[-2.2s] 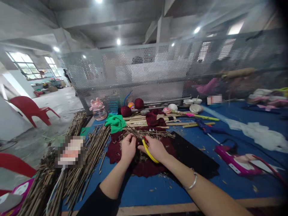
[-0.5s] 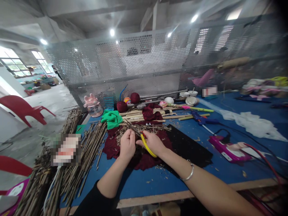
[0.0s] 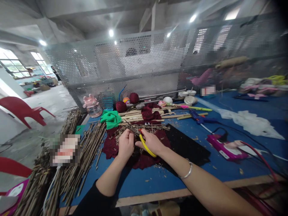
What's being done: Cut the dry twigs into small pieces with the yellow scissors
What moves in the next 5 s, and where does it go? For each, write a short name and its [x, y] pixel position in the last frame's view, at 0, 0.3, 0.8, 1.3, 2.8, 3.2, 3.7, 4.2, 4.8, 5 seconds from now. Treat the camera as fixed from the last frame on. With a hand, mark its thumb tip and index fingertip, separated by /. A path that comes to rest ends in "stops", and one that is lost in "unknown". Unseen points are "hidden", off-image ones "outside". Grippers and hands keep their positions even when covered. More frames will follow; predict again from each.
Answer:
yellow-handled scissors: [140, 136] [140, 136] [148, 125] [152, 121] [141, 132] stops
left hand: [132, 132]/[135, 134] [131, 131]/[132, 137] [133, 131]/[132, 135] [128, 132]/[131, 130] [134, 130]/[134, 129] [135, 131]/[136, 130] [134, 130]/[135, 129] [134, 131]/[136, 132] [138, 134]/[139, 132] [138, 134]/[139, 133]
right hand: [135, 143]/[140, 136] [135, 143]/[141, 139] [145, 131]/[149, 131] [152, 128]/[153, 127] [137, 143]/[140, 136] [137, 144]/[140, 137] [137, 138]/[140, 139] [138, 140]/[143, 137] stops

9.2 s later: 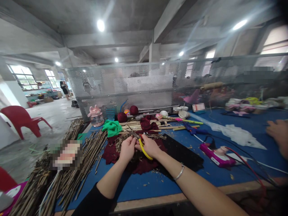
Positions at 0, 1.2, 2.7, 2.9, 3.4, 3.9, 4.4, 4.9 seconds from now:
left hand: [137, 138]/[139, 139] [136, 137]/[136, 138] [136, 137]/[135, 133] [136, 137]/[135, 135] [134, 136]/[134, 134] [138, 139]/[138, 135] stops
right hand: [136, 146]/[141, 141] [136, 148]/[140, 141] [139, 140]/[143, 141] [140, 139]/[144, 141] [137, 145]/[139, 140] stops

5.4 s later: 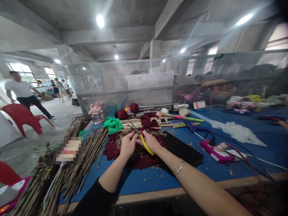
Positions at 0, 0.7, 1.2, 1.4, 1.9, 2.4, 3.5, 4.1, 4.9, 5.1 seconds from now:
left hand: [137, 135]/[138, 131] [137, 135]/[139, 134] [135, 135]/[139, 137] [136, 134]/[139, 134] [137, 136]/[140, 135] [136, 135]/[139, 136] stops

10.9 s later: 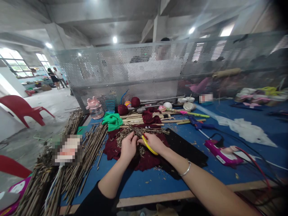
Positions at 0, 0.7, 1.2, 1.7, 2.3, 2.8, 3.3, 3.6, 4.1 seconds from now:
left hand: [138, 136]/[139, 133] [137, 136]/[140, 137] [136, 135]/[138, 133] [137, 136]/[138, 135] [137, 135]/[137, 137] [136, 134]/[137, 135] [138, 135]/[140, 138] [138, 135]/[140, 135] [139, 136]/[141, 142]
right hand: [139, 141]/[144, 141] [138, 143]/[143, 139] [139, 141]/[144, 139] [138, 144]/[143, 137] [138, 142]/[144, 142] [139, 142]/[144, 139] [139, 141]/[145, 140] [139, 140]/[145, 140] [139, 147]/[144, 137]

